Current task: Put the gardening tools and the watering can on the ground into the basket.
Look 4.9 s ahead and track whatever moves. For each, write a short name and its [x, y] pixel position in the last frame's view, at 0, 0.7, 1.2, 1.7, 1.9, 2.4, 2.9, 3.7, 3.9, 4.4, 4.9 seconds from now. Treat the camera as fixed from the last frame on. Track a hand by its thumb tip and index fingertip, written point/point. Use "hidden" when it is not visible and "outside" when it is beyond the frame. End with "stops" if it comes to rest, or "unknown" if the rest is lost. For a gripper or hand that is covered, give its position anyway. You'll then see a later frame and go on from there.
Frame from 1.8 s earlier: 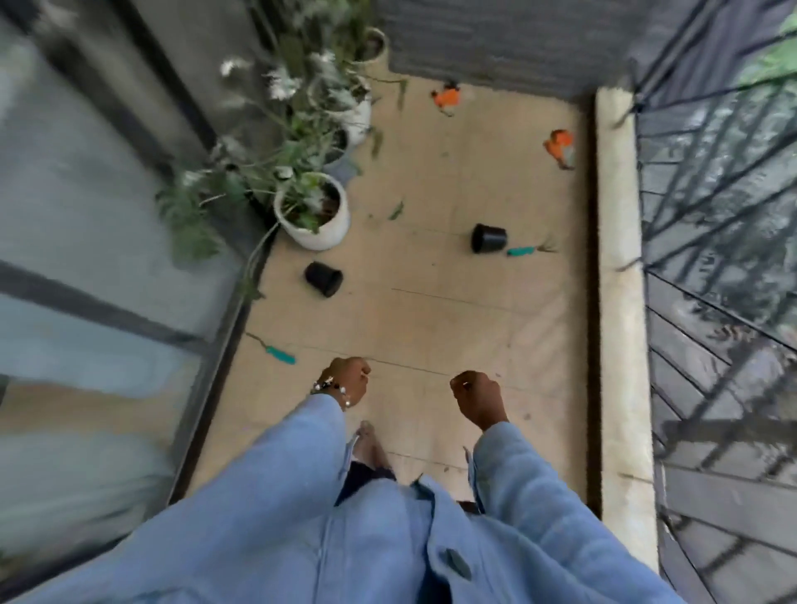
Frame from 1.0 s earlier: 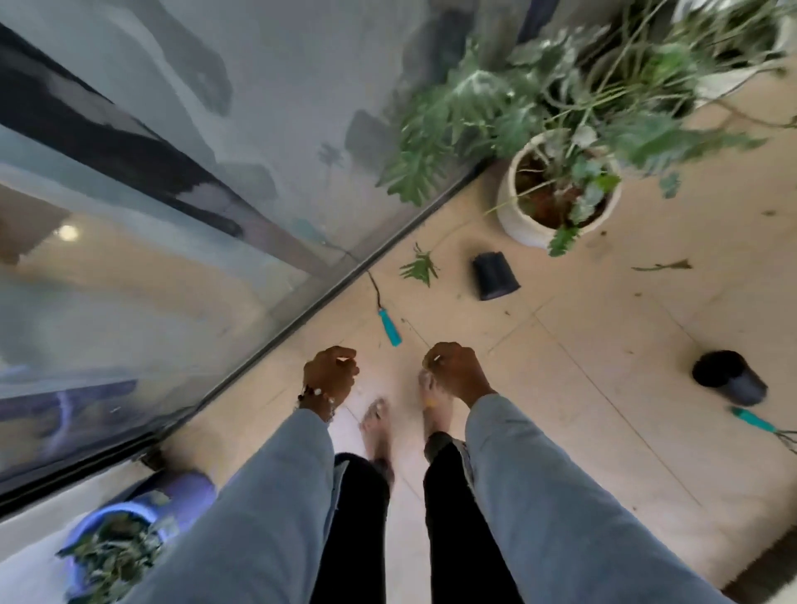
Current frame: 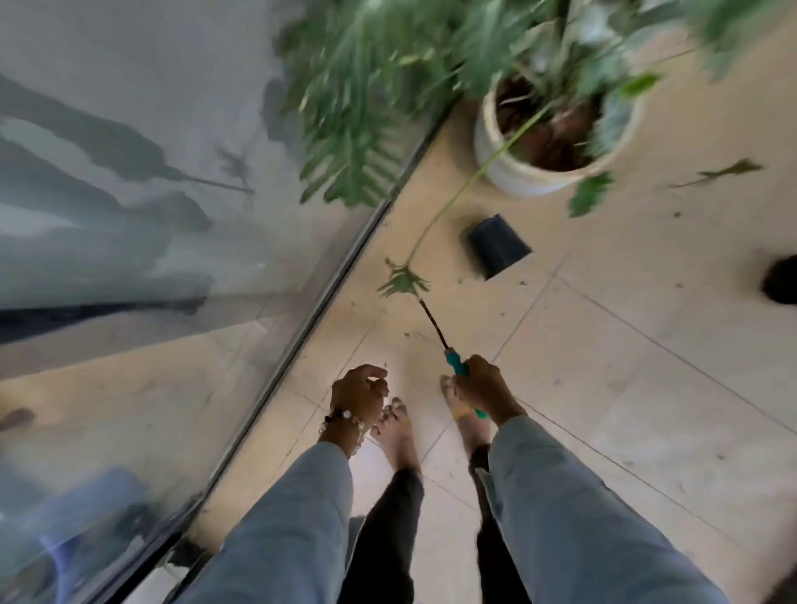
teal-handled weeder: [450, 354] outside outside outside outside outside outside outside outside outside outside
left hand: [377, 389]/[388, 382] outside outside outside outside outside outside outside outside outside outside
right hand: [458, 378]/[467, 374] outside outside outside outside outside outside outside outside outside outside

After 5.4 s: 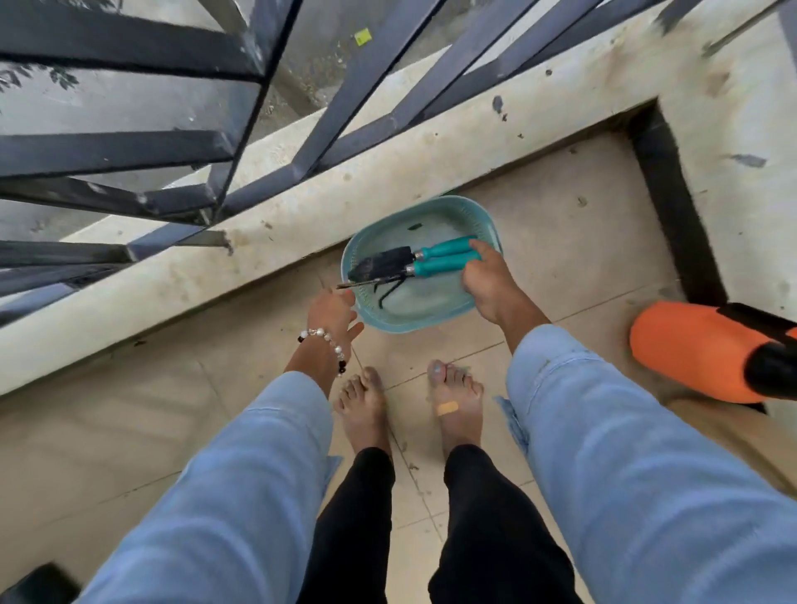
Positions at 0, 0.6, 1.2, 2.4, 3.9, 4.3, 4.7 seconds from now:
left hand: [349, 299]/[348, 289] outside unknown
right hand: [468, 277]/[467, 243] [576, 585]/[525, 593] unknown

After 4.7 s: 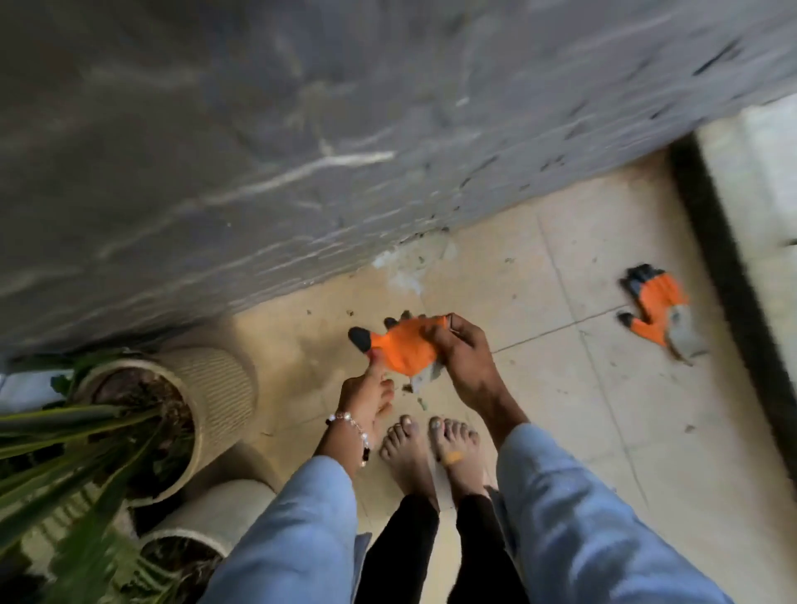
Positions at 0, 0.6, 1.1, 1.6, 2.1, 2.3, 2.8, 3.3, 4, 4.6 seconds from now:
orange and grey gardening glove: [407, 347] [656, 339] [613, 298] [719, 311] hidden hidden hidden hidden hidden outside
orange and grey gardening glove: [664, 311] [664, 311] [658, 311] [795, 354] hidden hidden hidden hidden hidden outside
left hand: [385, 344]/[407, 378] [661, 315]/[662, 312] [612, 282]/[616, 282] [729, 292]/[734, 286] unknown
right hand: [429, 338]/[437, 342] [763, 398]/[756, 402] [682, 317]/[697, 309] outside unknown

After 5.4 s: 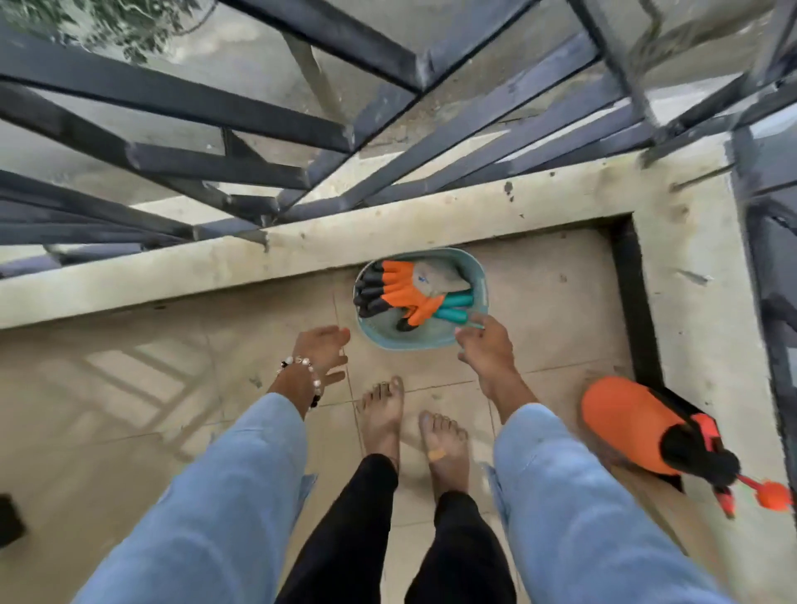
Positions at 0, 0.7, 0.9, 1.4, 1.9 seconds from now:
left hand: [348, 337]/[348, 335] outside outside outside outside
right hand: [452, 332]/[460, 322] outside outside outside outside

